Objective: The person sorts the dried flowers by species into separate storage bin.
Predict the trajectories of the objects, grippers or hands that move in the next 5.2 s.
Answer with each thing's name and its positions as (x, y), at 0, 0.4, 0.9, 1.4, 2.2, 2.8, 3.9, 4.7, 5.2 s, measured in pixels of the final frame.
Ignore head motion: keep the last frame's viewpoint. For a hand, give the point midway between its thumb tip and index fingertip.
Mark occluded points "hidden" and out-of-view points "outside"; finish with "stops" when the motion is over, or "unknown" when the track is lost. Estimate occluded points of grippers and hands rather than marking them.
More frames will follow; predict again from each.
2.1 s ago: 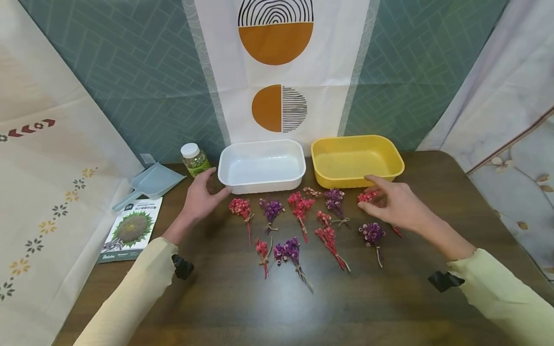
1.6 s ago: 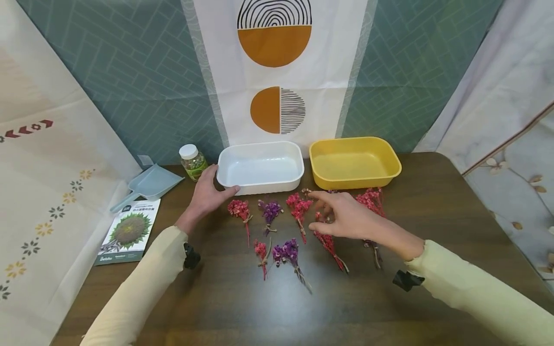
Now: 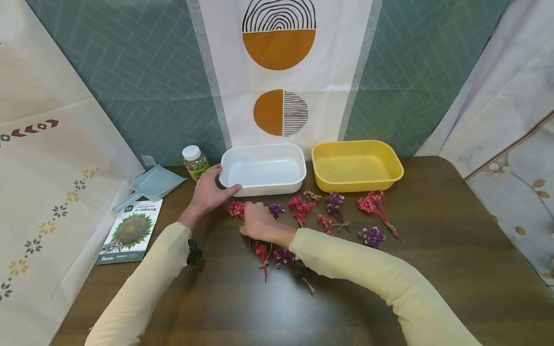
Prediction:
red dried flower bunch: (237, 210) (237, 212) (233, 214) (232, 218) (251, 208) (260, 185) (258, 162) (256, 179) (258, 180)
right hand: (242, 219) (243, 223) (240, 223) (241, 225) (261, 215) (270, 191) (267, 164) (263, 171) (288, 179)

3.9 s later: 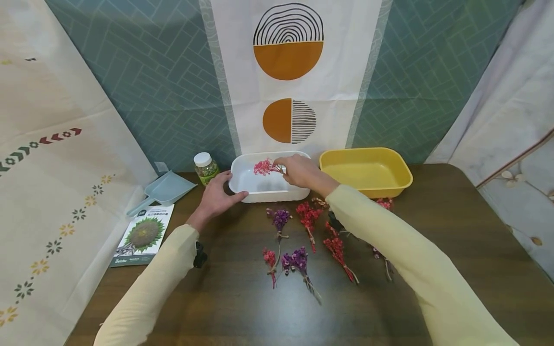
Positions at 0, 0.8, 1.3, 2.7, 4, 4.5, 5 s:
red dried flower bunch: (267, 168) (265, 185) stops
red dried flower bunch with pale sprig: (308, 215) (308, 215) (308, 215) (302, 215) (301, 216) (302, 211) (295, 197)
right hand: (275, 170) (272, 177) (296, 185) (302, 226) (301, 222) (302, 219) (296, 206)

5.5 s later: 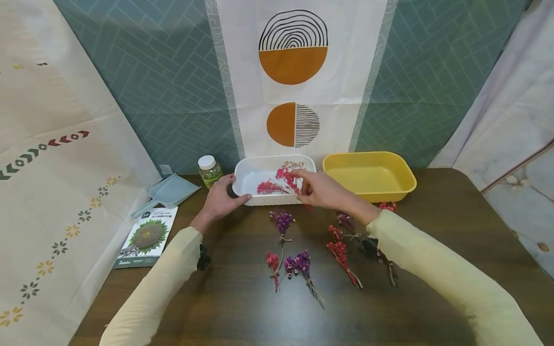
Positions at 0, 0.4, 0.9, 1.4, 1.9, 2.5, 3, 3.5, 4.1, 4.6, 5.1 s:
red dried flower bunch with pale sprig: (288, 178) (281, 171) (276, 173) (273, 181) stops
large red dried flower bunch: (389, 207) (389, 207) (389, 207) (389, 207) (389, 207) (389, 207) (389, 207) (389, 207) (389, 207) (389, 207) (391, 218)
right hand: (289, 187) (283, 178) (278, 178) (278, 178) (294, 174) (323, 174) (346, 186) (372, 202) (396, 217) (397, 225) (395, 225)

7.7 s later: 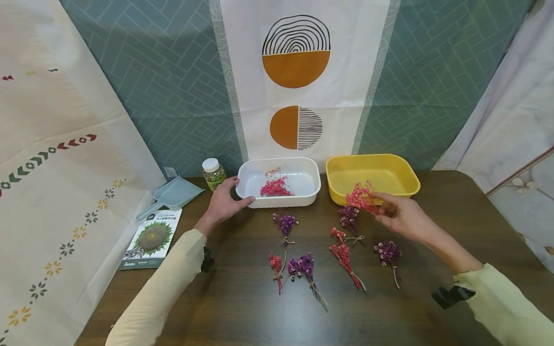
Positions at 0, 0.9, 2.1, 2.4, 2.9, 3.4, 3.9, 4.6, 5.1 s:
large red dried flower bunch: (362, 200) (313, 180) (280, 169) (279, 173) (286, 173) stops
right hand: (371, 208) (323, 183) (287, 171) (288, 172) (298, 173) (299, 206) (281, 252) (268, 268) (269, 278)

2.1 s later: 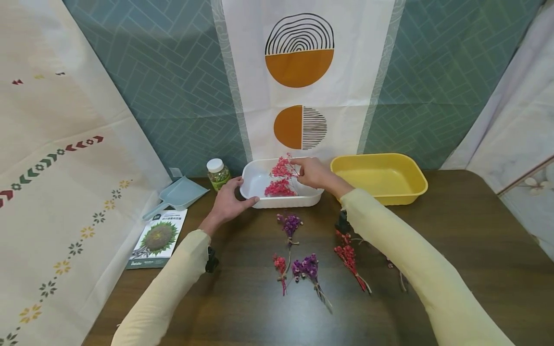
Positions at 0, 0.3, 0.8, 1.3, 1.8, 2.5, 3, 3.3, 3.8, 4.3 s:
small red dried flower bunch: (280, 267) (280, 267) (280, 267) (280, 267) (280, 267) (278, 266) (276, 268) (275, 269) (274, 271) (272, 276)
right hand: (291, 171) (292, 172) (302, 174) (303, 207) (284, 253) (272, 268) (272, 279) stops

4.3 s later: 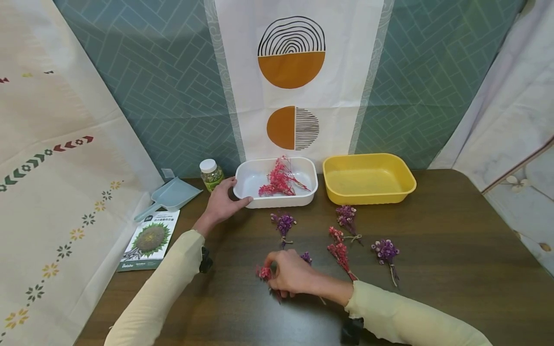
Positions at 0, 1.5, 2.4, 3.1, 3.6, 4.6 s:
small red dried flower bunch: (266, 275) (271, 218) (258, 180) (255, 193) stops
right hand: (264, 279) (266, 215) (254, 179) (257, 178) (280, 187) (339, 241)

